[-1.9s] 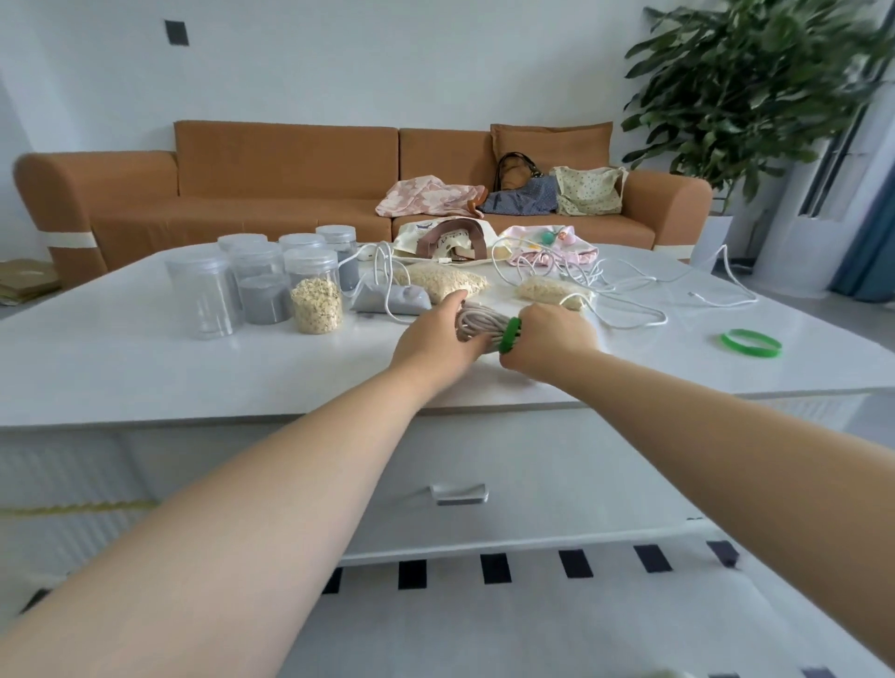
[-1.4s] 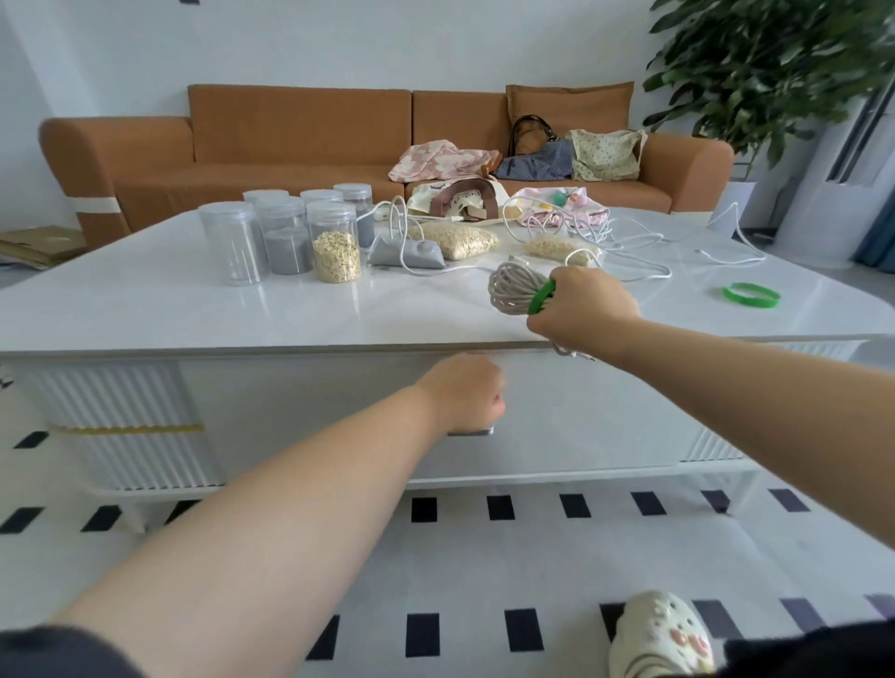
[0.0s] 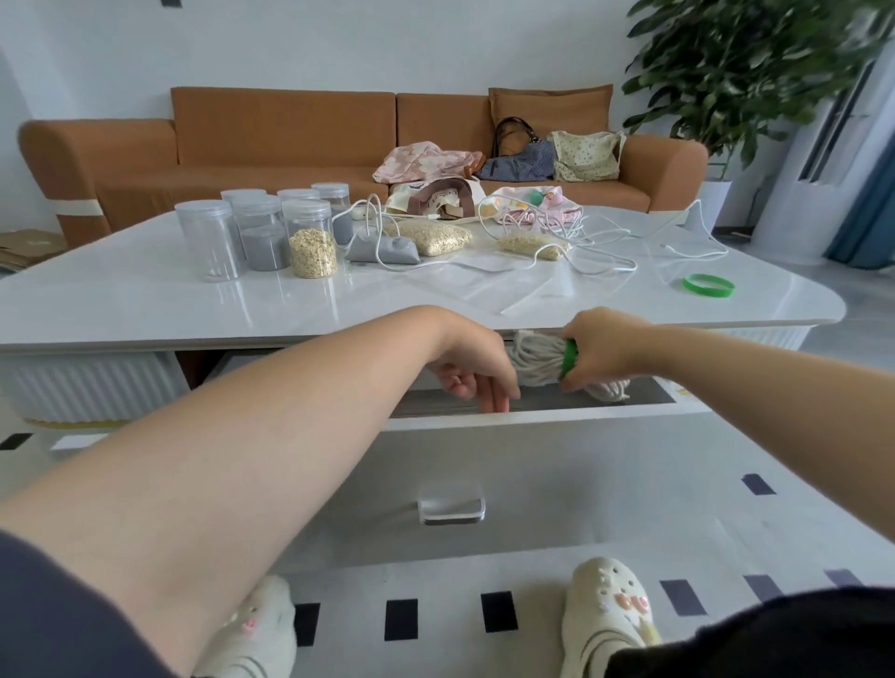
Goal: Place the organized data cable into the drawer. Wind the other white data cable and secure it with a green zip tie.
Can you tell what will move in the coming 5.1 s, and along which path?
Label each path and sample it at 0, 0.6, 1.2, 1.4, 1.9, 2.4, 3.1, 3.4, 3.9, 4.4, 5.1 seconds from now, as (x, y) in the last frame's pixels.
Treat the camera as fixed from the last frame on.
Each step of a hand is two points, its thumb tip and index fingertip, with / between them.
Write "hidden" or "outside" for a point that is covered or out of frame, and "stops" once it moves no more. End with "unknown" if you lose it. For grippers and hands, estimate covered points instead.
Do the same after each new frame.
coiled white cable with green tie: (568, 361) (605, 414) (635, 433) (638, 440) (631, 428) (631, 428) (631, 428) (631, 428) (631, 428) (631, 428) hidden
white drawer with handle: (450, 475) (450, 475) (490, 504) (490, 522) (406, 344) stops
long white data cable: (580, 240) (580, 240) (580, 240) (580, 240) (580, 240) (580, 240) (535, 226) (576, 241) (588, 246) (533, 211) (487, 231)
left hand: (510, 395)/(497, 410) (524, 380)/(526, 391) (541, 431)/(546, 452) (551, 439)/(551, 460) (514, 379)/(514, 394) (483, 293)/(491, 306) (481, 247)/(491, 247) (538, 230)/(547, 234) (558, 245)/(571, 243) (478, 212)/(498, 204) (428, 214)/(435, 213)
right hand: (561, 385)/(577, 368) (595, 400)/(609, 392) (611, 424)/(634, 412) (618, 429)/(634, 420) (559, 370)/(586, 370) (545, 285)/(549, 301) (550, 214)/(543, 208) (625, 227)/(645, 207) (650, 250)/(651, 247) (555, 150)/(546, 140) (476, 167)/(474, 157)

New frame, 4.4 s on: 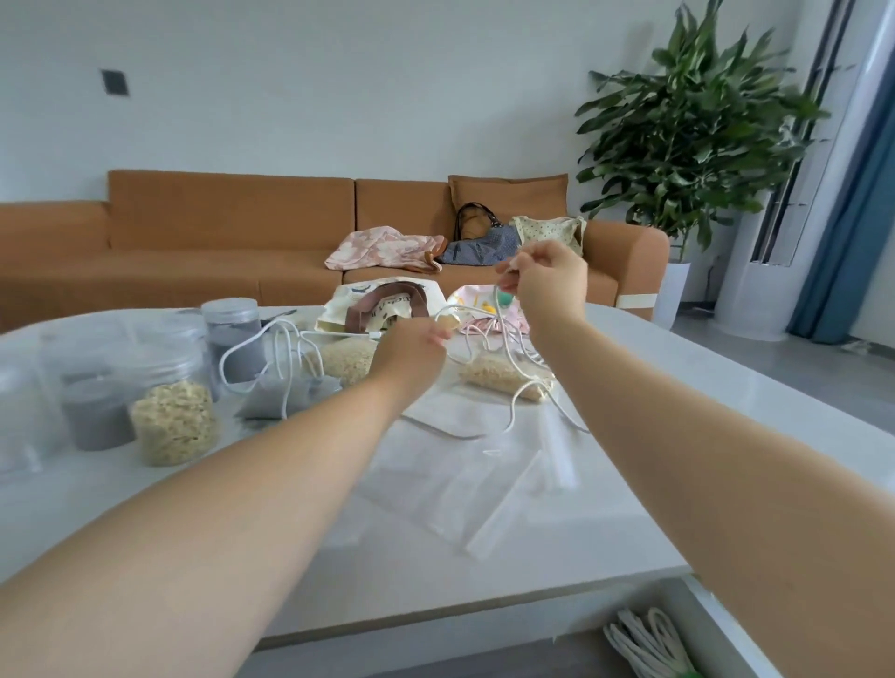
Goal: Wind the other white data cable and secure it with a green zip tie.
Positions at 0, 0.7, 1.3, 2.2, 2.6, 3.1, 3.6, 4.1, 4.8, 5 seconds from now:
long white data cable: (501, 324) (420, 352) (359, 354) (348, 365) (331, 370) (296, 413) (282, 411) (341, 415) (344, 432) (338, 426)
left hand: (426, 348)/(454, 335) (352, 354)/(361, 357) (269, 312)/(275, 314) (280, 332)/(278, 347) (293, 336)/(293, 340) (273, 323)/(284, 349) (229, 317)/(248, 350) (335, 456)/(345, 445) (357, 395)/(370, 421) (376, 436)/(365, 441)
right hand: (528, 268)/(515, 258) (418, 293)/(416, 280) (392, 353)/(367, 355) (402, 387)/(379, 384) (361, 380)/(342, 375) (332, 405)/(321, 415) (359, 387)/(352, 395) (349, 383)/(332, 359) (361, 407)/(361, 400) (356, 415)/(375, 398)

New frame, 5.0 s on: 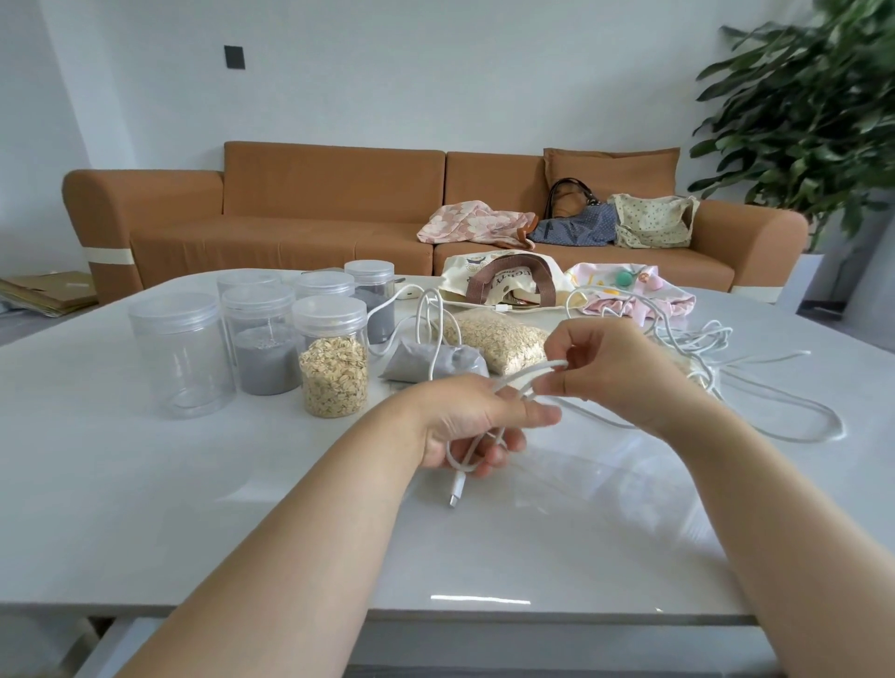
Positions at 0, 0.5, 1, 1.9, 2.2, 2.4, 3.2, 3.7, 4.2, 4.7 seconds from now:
long white data cable: (503, 398) (504, 391) (503, 397) (510, 395) (512, 386) (505, 385) (465, 345) (437, 325) (430, 324) (406, 314)
left hand: (559, 414)/(542, 417) (534, 416)/(545, 413) (548, 420)/(549, 423) (529, 435)/(567, 435) (547, 431)/(572, 456) (542, 409)/(550, 447) (504, 330)/(518, 395) (485, 322)/(484, 338) (481, 315)/(466, 354) (422, 279)/(438, 317)
right hand: (528, 388)/(557, 373) (556, 356)/(568, 357) (542, 372)/(543, 363) (562, 325)/(542, 330) (554, 315)/(543, 320) (543, 333)/(552, 342) (535, 350)/(553, 376) (516, 372)/(526, 388) (503, 388)/(508, 399) (532, 367)/(545, 376)

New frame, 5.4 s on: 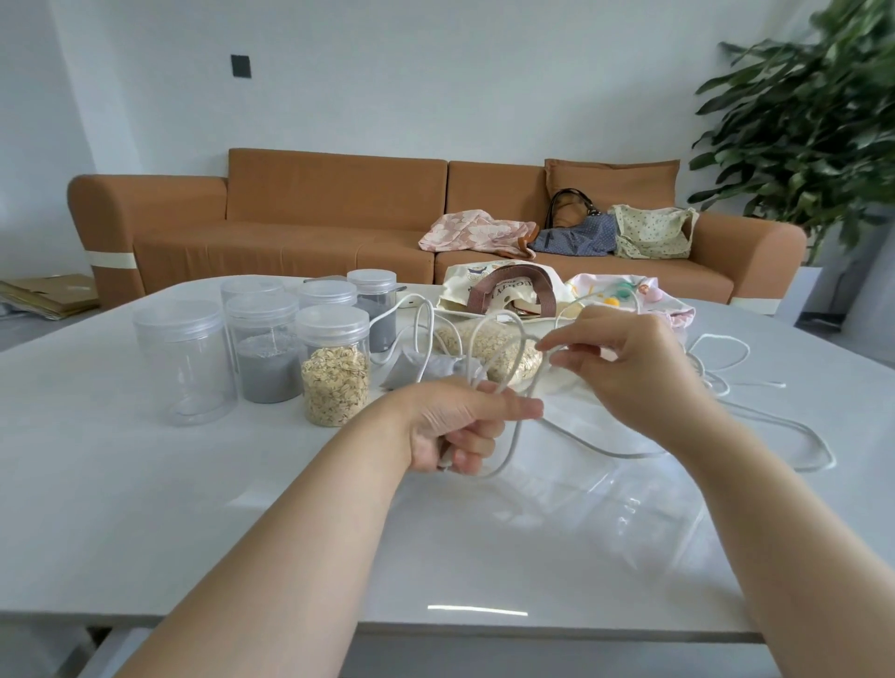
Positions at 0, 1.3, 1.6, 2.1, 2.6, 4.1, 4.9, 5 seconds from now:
long white data cable: (496, 380) (520, 403) (518, 400) (510, 397) (453, 380) (406, 342) (480, 390) (495, 402)
left hand: (546, 416)/(524, 402) (565, 433)/(538, 479) (558, 422)/(544, 465) (551, 422)/(541, 444) (478, 314)/(451, 369) (424, 290)/(422, 337) (494, 323)/(495, 399) (510, 327)/(514, 406)
right hand: (548, 356)/(535, 346) (562, 337)/(557, 358) (565, 351)/(542, 345) (539, 353)/(527, 347) (566, 348)/(575, 371) (561, 364)/(546, 379) (555, 341)/(539, 346) (541, 345)/(537, 352)

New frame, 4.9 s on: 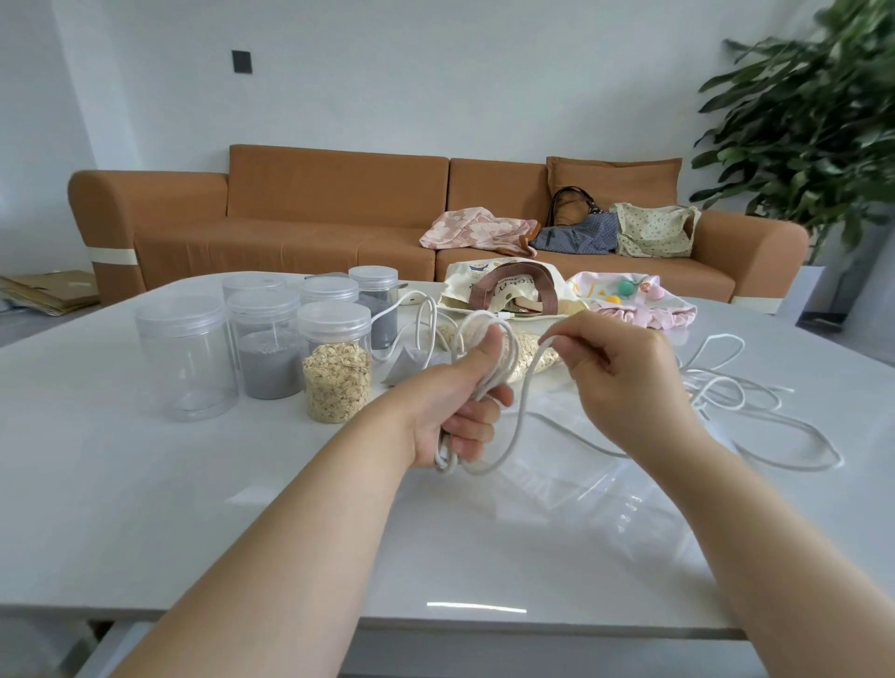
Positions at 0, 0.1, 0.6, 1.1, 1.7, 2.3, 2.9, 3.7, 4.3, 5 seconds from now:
long white data cable: (482, 387) (498, 399) (505, 419) (513, 417) (508, 422) (495, 411) (475, 390) (451, 360) (429, 354) (432, 354)
left hand: (497, 320)/(498, 396) (514, 324)/(516, 403) (540, 443)/(554, 458) (555, 447)/(554, 474) (552, 449)/(547, 465) (546, 434)/(505, 423) (527, 368)/(476, 390) (497, 329)/(497, 353) (419, 283)/(438, 337) (464, 318)/(469, 358)
right hand: (559, 338)/(542, 344) (544, 342)/(540, 350) (521, 355)/(559, 345) (549, 356)/(548, 384) (541, 369)/(541, 381) (525, 371)/(524, 360) (576, 345)/(573, 352) (502, 395)/(504, 401) (499, 402)/(516, 412) (570, 337)/(578, 343)

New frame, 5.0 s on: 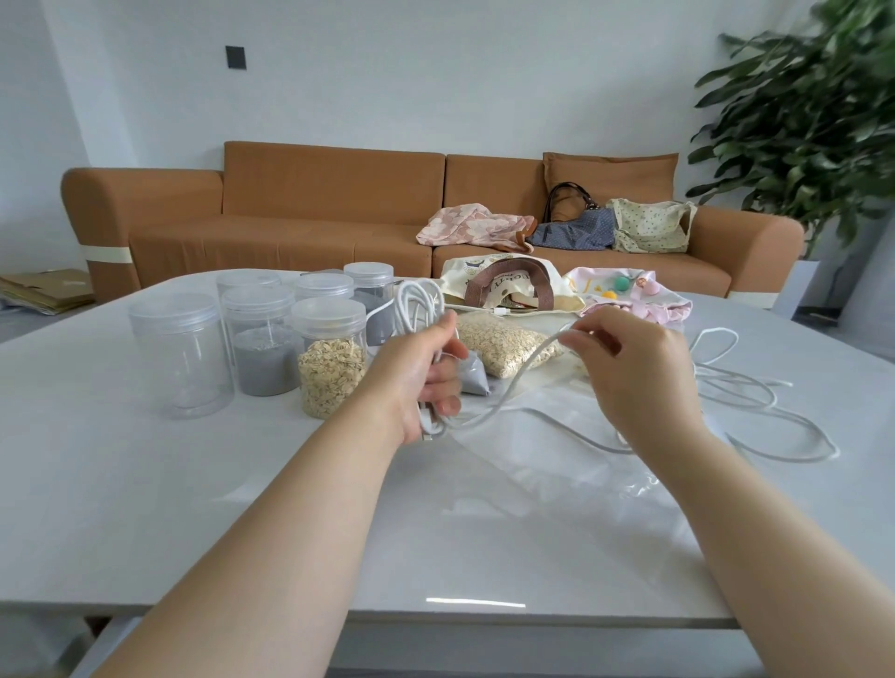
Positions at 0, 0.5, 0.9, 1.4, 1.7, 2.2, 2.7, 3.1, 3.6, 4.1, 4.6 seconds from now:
long white data cable: (427, 350) (498, 402) (501, 418) (501, 398) (470, 379) (440, 354) (446, 350) (439, 352) (422, 345) (422, 354) (474, 390)
left hand: (459, 313)/(464, 353) (559, 427)/(531, 449) (554, 411)/(521, 445) (554, 411)/(535, 444) (516, 334)/(497, 383) (467, 303)/(468, 343) (498, 325)/(483, 341) (470, 302)/(453, 350) (419, 273)/(443, 318) (456, 304)/(456, 345) (508, 327)/(499, 383)
right hand: (564, 331)/(572, 337) (530, 339)/(555, 356) (548, 342)/(538, 350) (548, 334)/(542, 368) (554, 322)/(562, 371) (554, 340)/(553, 355) (509, 370)/(515, 389) (492, 401)/(491, 399) (486, 396)/(511, 412) (589, 366)/(571, 367) (546, 328)/(536, 346)

